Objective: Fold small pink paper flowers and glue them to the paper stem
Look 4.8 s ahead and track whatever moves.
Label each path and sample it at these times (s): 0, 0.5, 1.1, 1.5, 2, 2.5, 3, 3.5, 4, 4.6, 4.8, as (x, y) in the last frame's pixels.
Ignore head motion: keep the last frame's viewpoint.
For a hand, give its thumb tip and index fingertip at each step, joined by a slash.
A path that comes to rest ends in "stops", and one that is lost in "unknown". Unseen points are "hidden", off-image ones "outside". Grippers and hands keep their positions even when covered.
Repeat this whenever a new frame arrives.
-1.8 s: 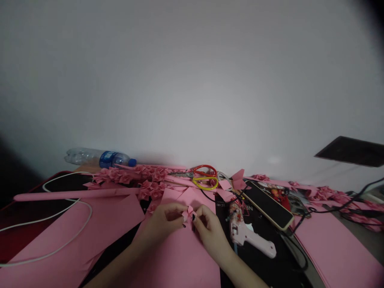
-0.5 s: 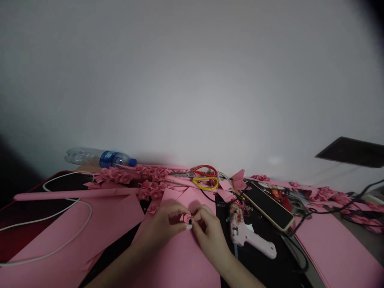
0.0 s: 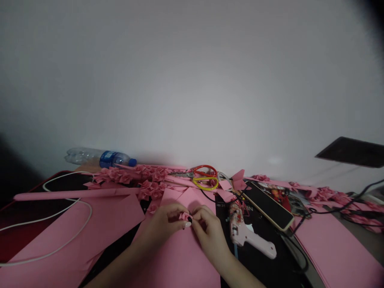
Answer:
small pink paper flower: (185, 218) (185, 216) (186, 215) (186, 214) (185, 215) (186, 215) (189, 224) stops
left hand: (188, 224)/(187, 221) (189, 220)/(188, 220) (190, 218)/(188, 217) (190, 216)/(187, 214) (189, 216)/(188, 216) (188, 224)/(186, 217) (189, 230)/(186, 227) (189, 230)/(188, 229) (187, 224)/(187, 228) stops
right hand: (192, 218)/(193, 228) (194, 218)/(193, 227) (195, 217)/(191, 226) (195, 216)/(190, 224) (196, 219)/(190, 226) (192, 217)/(191, 217) (193, 216)/(198, 224) stops

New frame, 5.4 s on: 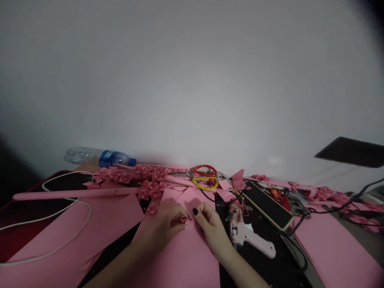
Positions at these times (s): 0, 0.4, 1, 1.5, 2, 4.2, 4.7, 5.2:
right hand: (194, 210)/(199, 219) (188, 216)/(198, 223) (190, 214)/(199, 222) (196, 208)/(199, 216) (190, 216)/(196, 223) (187, 217)/(198, 222) stops

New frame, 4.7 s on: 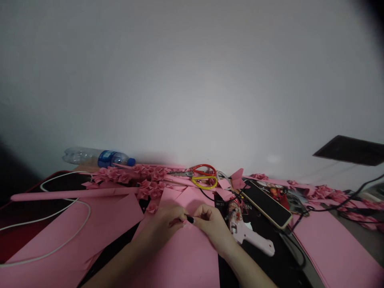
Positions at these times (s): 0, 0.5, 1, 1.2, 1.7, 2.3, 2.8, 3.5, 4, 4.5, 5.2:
right hand: (186, 218)/(196, 221) (186, 219)/(197, 223) (198, 203)/(200, 216) (198, 202)/(198, 216) (186, 219)/(193, 219) (188, 214)/(198, 223) (187, 216)/(198, 224) (186, 216)/(198, 222) (186, 218)/(197, 223) (186, 218)/(197, 223) (192, 209)/(197, 217)

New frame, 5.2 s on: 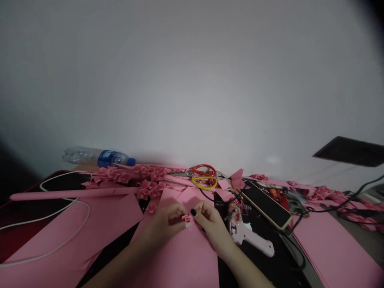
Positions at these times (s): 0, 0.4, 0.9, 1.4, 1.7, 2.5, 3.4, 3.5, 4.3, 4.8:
left hand: (189, 222)/(185, 221) (193, 223)/(189, 220) (192, 222)/(189, 214) (187, 226)/(187, 220) (187, 228)/(187, 223) (187, 227)/(185, 227) (184, 225)/(185, 227) (184, 225)/(185, 228) (183, 223)/(183, 229) (188, 223)/(185, 220)
right hand: (191, 209)/(197, 217) (190, 211)/(198, 219) (189, 213)/(195, 216) (188, 217)/(193, 220) (188, 216)/(193, 222) (187, 216)/(195, 223) (184, 219)/(196, 222) (184, 220)/(196, 223) (184, 220)/(193, 223) (195, 205)/(199, 216)

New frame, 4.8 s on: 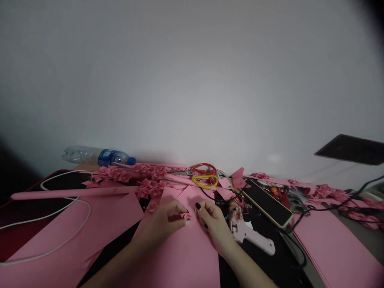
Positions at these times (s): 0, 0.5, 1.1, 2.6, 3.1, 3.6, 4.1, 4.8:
small pink paper flower: (186, 216) (187, 225) (187, 226) (186, 209) (184, 212) (180, 205) (178, 204) (178, 201)
pale pink hot glue gun: (242, 229) (242, 229) (242, 229) (242, 229) (242, 229) (242, 229) (236, 226) (238, 215)
left hand: (189, 222)/(185, 219) (190, 230)/(184, 226) (188, 228)/(185, 225) (190, 212)/(186, 209) (190, 217)/(187, 213) (185, 209)/(182, 204) (180, 207)/(182, 204) (181, 203)/(181, 193)
right hand: (195, 204)/(200, 215) (185, 216)/(197, 222) (184, 220)/(197, 223) (190, 211)/(194, 215) (191, 217)/(193, 220) (195, 213)/(194, 215) (237, 212)/(233, 207) (249, 226)/(239, 212)

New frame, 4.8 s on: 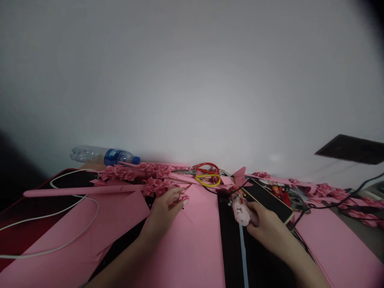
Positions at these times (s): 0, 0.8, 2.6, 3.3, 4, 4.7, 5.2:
small pink paper flower: (184, 198) (187, 206) (196, 217) (195, 215) (196, 214) (190, 210) (192, 210)
pale pink hot glue gun: (241, 212) (238, 216) (232, 210) (242, 204) (252, 202) (237, 208) (226, 217)
left hand: (187, 200)/(186, 191) (189, 208)/(190, 208) (202, 224)/(198, 225) (194, 212)/(190, 212) (196, 211)/(192, 211) (194, 213)/(192, 212) (193, 214)/(193, 212)
right hand: (252, 223)/(242, 210) (234, 227)/(236, 230) (234, 208)/(224, 223) (233, 206)/(227, 207) (243, 200)/(238, 197) (226, 211)/(227, 218) (217, 226)/(222, 228)

